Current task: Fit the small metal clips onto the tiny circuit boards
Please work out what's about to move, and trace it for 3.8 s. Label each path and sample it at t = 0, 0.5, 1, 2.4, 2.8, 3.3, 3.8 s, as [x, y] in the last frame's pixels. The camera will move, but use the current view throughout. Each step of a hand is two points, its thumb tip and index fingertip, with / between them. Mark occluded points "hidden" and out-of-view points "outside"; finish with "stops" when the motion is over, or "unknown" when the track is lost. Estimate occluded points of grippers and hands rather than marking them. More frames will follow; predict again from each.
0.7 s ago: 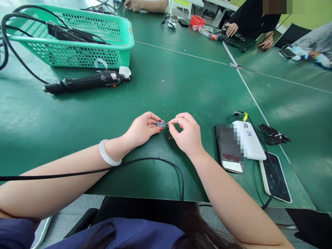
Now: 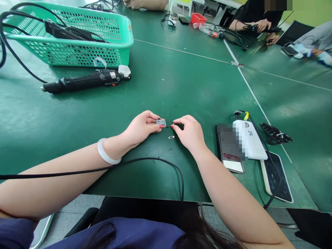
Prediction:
right hand: [174, 125]/[173, 124] [170, 125]/[166, 124] [171, 125]/[164, 124] [169, 127]/[167, 131] [171, 129]/[169, 128] [175, 133]/[174, 136] [176, 132]/[174, 134]

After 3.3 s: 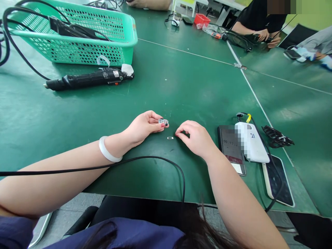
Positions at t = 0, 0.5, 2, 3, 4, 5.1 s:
rectangular metal clip: [170, 138] [176, 132] [174, 131] [179, 130] [174, 129] [174, 127]
right hand: [177, 133]/[176, 136] [178, 132]/[176, 134] [180, 129]/[178, 133] [181, 130]/[179, 132] [182, 129]/[178, 128] [179, 127]/[177, 128]

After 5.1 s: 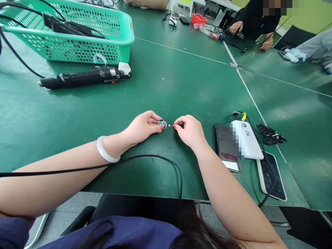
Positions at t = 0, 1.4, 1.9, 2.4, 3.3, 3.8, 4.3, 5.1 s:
tiny circuit board: [162, 124] [162, 125] [163, 123] [172, 116] [126, 110] [98, 116] [72, 122] [157, 102]
rectangular metal clip: [171, 125] [164, 125] [164, 123] hidden hidden hidden hidden [155, 122]
left hand: [164, 128]/[161, 122] [167, 129]/[162, 123] [165, 128]/[163, 121] [164, 128]/[165, 114] [131, 113]/[134, 110] unknown
right hand: [176, 125]/[174, 127] [169, 124]/[166, 127] [168, 126]/[166, 123] [176, 119]/[174, 116] [172, 122]/[172, 117] [172, 120]/[170, 116] [172, 120]/[170, 117] [175, 121]/[169, 119]

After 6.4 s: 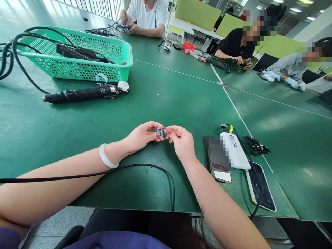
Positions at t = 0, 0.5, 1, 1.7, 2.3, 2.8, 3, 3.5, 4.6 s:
tiny circuit board: [161, 132] [162, 132] [162, 132] [161, 133] [162, 133] [161, 133] [153, 122] [151, 124] [153, 125]
left hand: [162, 134]/[163, 129] [164, 134]/[165, 130] [163, 135]/[165, 130] [163, 137]/[167, 130] [163, 138]/[167, 129] [165, 136]/[166, 132] [158, 124]/[158, 121] [153, 122]/[153, 121] [156, 124]/[157, 120]
right hand: [167, 130]/[166, 129] [167, 131]/[167, 131] [166, 132]/[166, 134] [164, 132]/[165, 138] [165, 132]/[166, 137] [164, 132]/[165, 137] [169, 129]/[166, 130] [161, 137]/[160, 141] [156, 147]/[156, 151]

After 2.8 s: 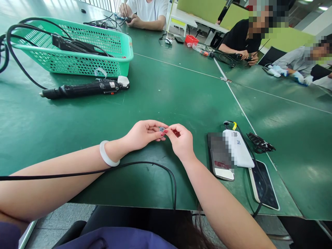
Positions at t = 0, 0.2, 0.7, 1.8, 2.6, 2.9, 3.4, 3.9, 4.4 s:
tiny circuit board: [162, 129] [154, 118] [152, 120] [154, 122] [160, 130] [161, 130] [147, 117] [150, 123] [151, 124]
left hand: [166, 133]/[167, 129] [159, 121]/[159, 117] [154, 119]/[154, 117] [157, 121]/[158, 117] [164, 132]/[163, 128] [164, 136]/[167, 127] [149, 121]/[150, 112] [151, 127]/[154, 118] [155, 128]/[156, 119]
right hand: [165, 128]/[166, 134] [170, 126]/[167, 127] [162, 134]/[161, 138] [157, 144]/[157, 148] [166, 132]/[162, 131] [167, 132]/[165, 128] [162, 132]/[160, 130] [162, 125]/[159, 129] [157, 126]/[153, 128]

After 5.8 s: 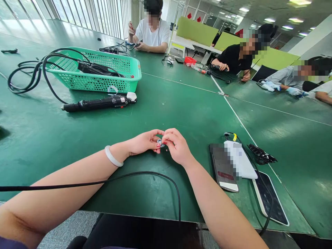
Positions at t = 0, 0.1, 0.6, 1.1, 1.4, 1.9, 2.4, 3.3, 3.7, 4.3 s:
tiny circuit board: [160, 143] [160, 143] [161, 144] [158, 137] [159, 137] stops
rectangular metal clip: [167, 150] [167, 150] [167, 150] [167, 147] [166, 144] [167, 143] [170, 140] [162, 137] stops
left hand: [164, 146]/[167, 138] [165, 147]/[167, 138] [163, 148]/[168, 139] [161, 139]/[165, 136] stops
right hand: [166, 139]/[163, 144] [165, 140]/[162, 145] [166, 141]/[164, 141] [170, 146]/[169, 150] [169, 143]/[168, 146] [170, 143]/[168, 141] [174, 140]/[171, 143] [167, 137]/[163, 140] [167, 138]/[163, 140] [169, 138]/[165, 137]

